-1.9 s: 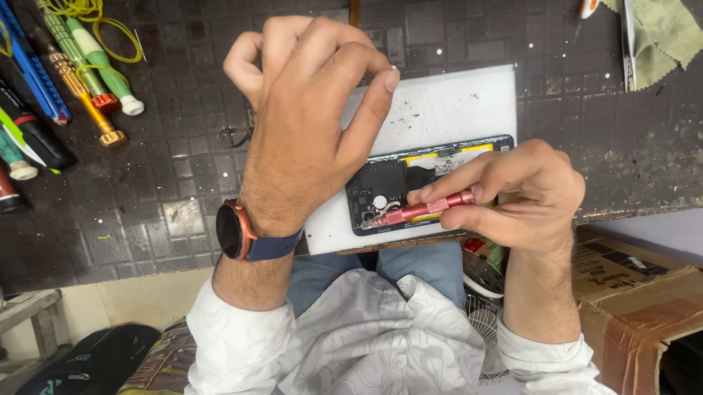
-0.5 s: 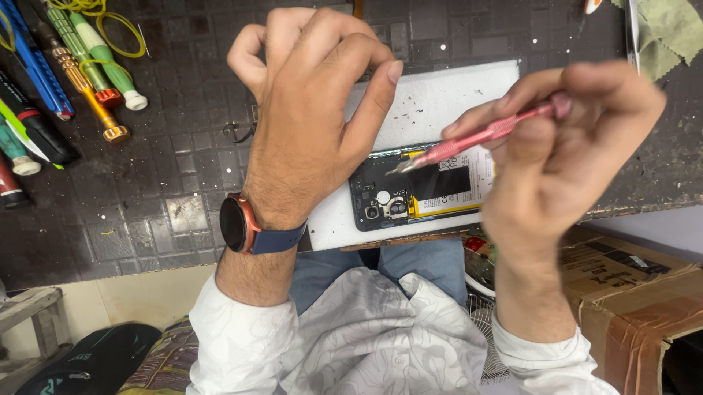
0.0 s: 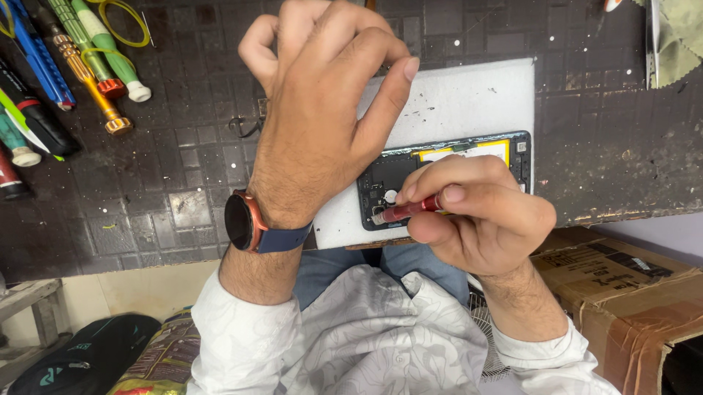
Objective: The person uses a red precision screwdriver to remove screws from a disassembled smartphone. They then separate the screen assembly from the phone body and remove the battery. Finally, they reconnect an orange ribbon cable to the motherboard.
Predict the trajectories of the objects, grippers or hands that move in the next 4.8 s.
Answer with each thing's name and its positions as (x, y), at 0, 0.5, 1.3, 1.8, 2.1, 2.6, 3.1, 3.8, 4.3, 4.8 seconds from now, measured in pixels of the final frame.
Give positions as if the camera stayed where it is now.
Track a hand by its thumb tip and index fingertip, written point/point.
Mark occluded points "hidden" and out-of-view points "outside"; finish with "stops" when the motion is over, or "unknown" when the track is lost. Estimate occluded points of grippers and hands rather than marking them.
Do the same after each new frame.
red precision screwdriver: (414, 208) (414, 208) (402, 237) (398, 261) (408, 257) (395, 266) (400, 277) (398, 260) (404, 256) (515, 165)
left hand: (408, 66)/(404, 64) (406, 66)/(405, 64) (410, 68)/(399, 67) (406, 70)/(401, 69) (407, 72)/(402, 70) (408, 71)/(403, 69) (406, 71)/(402, 69) (410, 71)/(399, 70) (412, 75)/(401, 75) (429, 100)/(414, 89)
right hand: (422, 231)/(445, 189) (424, 235)/(447, 188) (373, 267)/(401, 239) (364, 259)/(402, 247) (379, 258)/(398, 258) (376, 288)/(400, 291) (374, 285)/(403, 298) (381, 267)/(416, 283) (385, 247)/(416, 255) (505, 158)/(608, 126)

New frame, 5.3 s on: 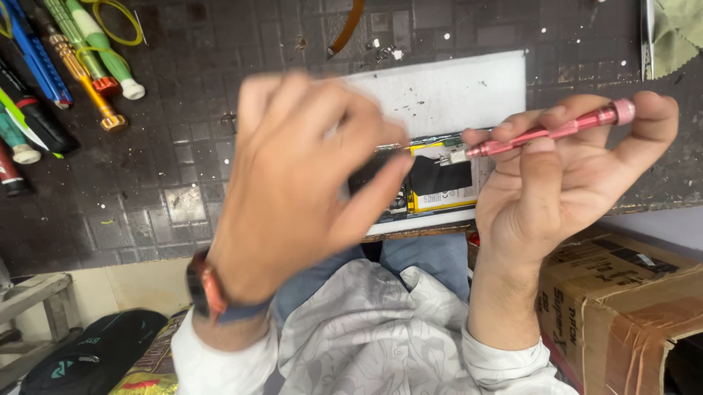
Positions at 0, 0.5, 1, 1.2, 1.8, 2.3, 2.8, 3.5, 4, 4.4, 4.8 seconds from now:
red precision screwdriver: (538, 135) (537, 138) (531, 140) (533, 139) (532, 142) (534, 143) (536, 143) (536, 146) (538, 144) (533, 138) (453, 184)
left hand: (394, 168)/(383, 147) (362, 226)/(353, 216) (342, 232)/(335, 235) (341, 230)/(335, 236) (340, 228)/(335, 227) (351, 222)/(344, 223) (355, 214)/(343, 212) (355, 228)/(353, 222) (351, 228)/(345, 236) (349, 210)/(333, 227) (338, 202)/(322, 203)
right hand: (533, 131)/(631, 105) (529, 131)/(633, 116) (527, 132)/(616, 122) (525, 136)/(617, 124) (529, 136)/(619, 124) (530, 133)/(622, 122) (532, 137)/(623, 122) (537, 138)/(620, 123) (542, 132)/(627, 115) (542, 132)/(630, 99) (435, 178)/(527, 143)

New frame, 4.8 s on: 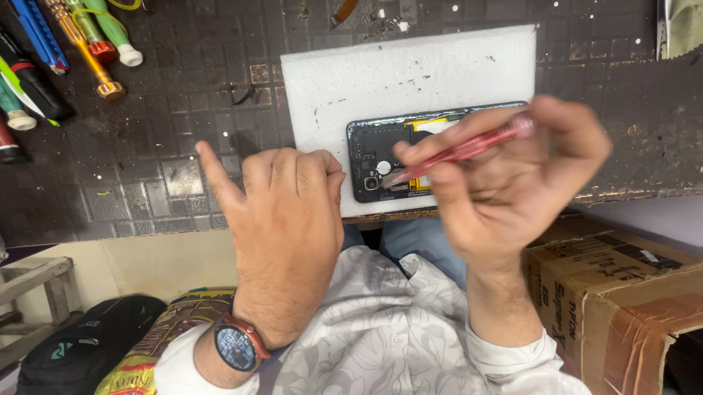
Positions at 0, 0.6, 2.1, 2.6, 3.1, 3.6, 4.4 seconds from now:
red precision screwdriver: (458, 154) (420, 163) (422, 165) (398, 217) (394, 226) (398, 204) (395, 207)
right hand: (440, 149)/(538, 106) (398, 171)/(466, 124) (403, 169)/(471, 130) (371, 224)/(403, 192) (376, 243)/(381, 232) (378, 221)/(432, 206) (376, 217)/(438, 202)

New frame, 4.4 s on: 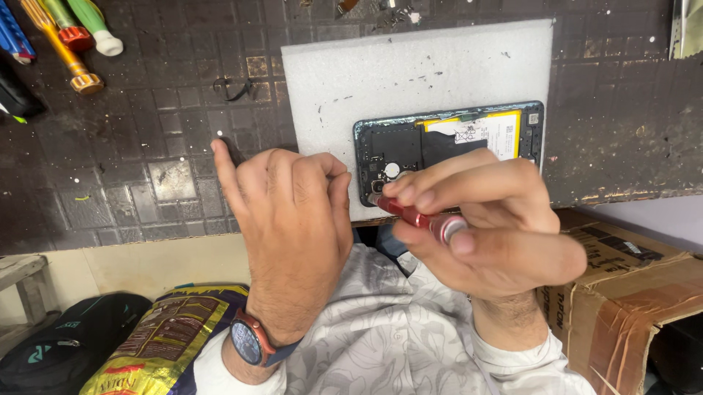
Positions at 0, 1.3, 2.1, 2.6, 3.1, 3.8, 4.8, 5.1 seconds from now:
red precision screwdriver: (417, 217) (479, 154) (650, 79) (639, 83) (637, 83) (637, 84) (645, 88) (642, 79)
left hand: (343, 178)/(327, 171) (369, 206)/(360, 194) (362, 201)/(353, 215) (373, 192)/(352, 204) (371, 191)/(349, 194) (280, 59)/(288, 52) (363, 34)/(366, 25) (379, 34)/(376, 27)
right hand: (395, 226)/(468, 214) (482, 151)/(571, 106) (679, 75)/(700, 58) (662, 93)/(684, 71) (661, 92)/(684, 69) (655, 93)/(701, 67) (667, 87)/outside (663, 85)/outside

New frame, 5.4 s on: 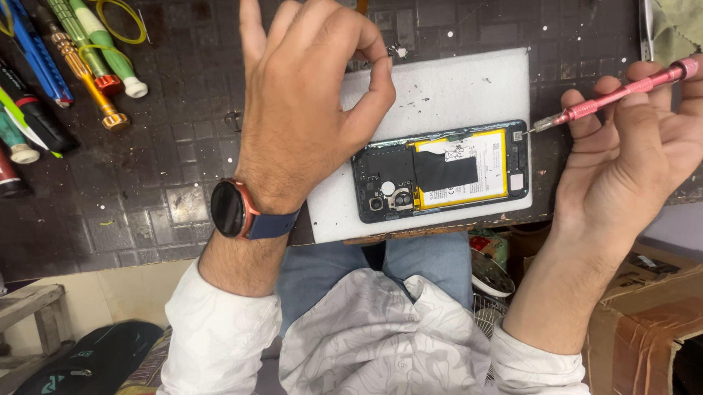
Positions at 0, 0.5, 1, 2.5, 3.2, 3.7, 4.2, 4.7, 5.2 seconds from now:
red precision screwdriver: (615, 95) (616, 96) (607, 92) (650, 167) (643, 148) (650, 146) (641, 109) (591, 55) (563, 35)
right hand: (633, 98)/(676, 75) (632, 100)/(679, 73) (624, 88)/(674, 70) (683, 170)/(694, 141) (681, 144)/outside (702, 144)/outside (693, 130)/(660, 115) (616, 87)/(654, 96) (569, 74)/(594, 69)

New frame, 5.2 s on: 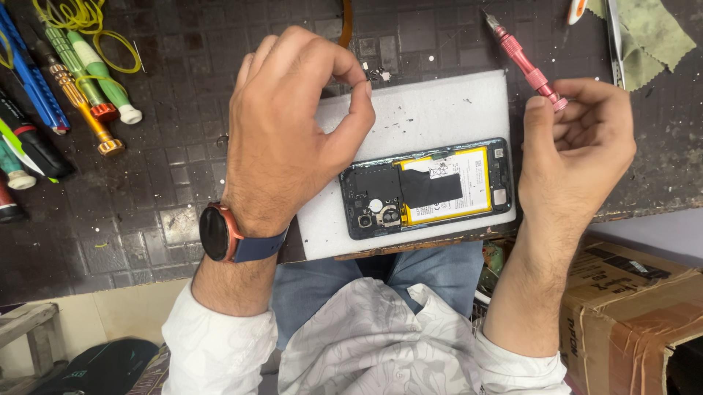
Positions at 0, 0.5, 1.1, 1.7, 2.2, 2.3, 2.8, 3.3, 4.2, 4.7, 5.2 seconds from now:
smartphone with open back: (425, 189) (425, 189) (427, 190) (436, 213) (509, 197) (520, 198) (480, 194) (447, 252) (421, 192) (428, 183) (429, 180)
left hand: (355, 90)/(345, 88) (355, 92)/(345, 88) (362, 96)/(349, 93) (362, 93)/(348, 90) (336, 60)/(322, 50) (360, 72)/(345, 62) (447, 172)/(462, 149) (413, 156)/(441, 190) (405, 102)/(387, 109) (421, 100)/(396, 100) (424, 98)/(398, 107)
right hand: (537, 95)/(560, 90) (543, 106)/(553, 97) (441, 236)/(460, 143) (449, 251)/(486, 167) (560, 265)/(465, 209) (547, 273)/(478, 201) (432, 310)/(535, 207) (501, 224)/(529, 241) (488, 261)/(486, 243) (484, 248)/(480, 230) (481, 248)/(482, 240)

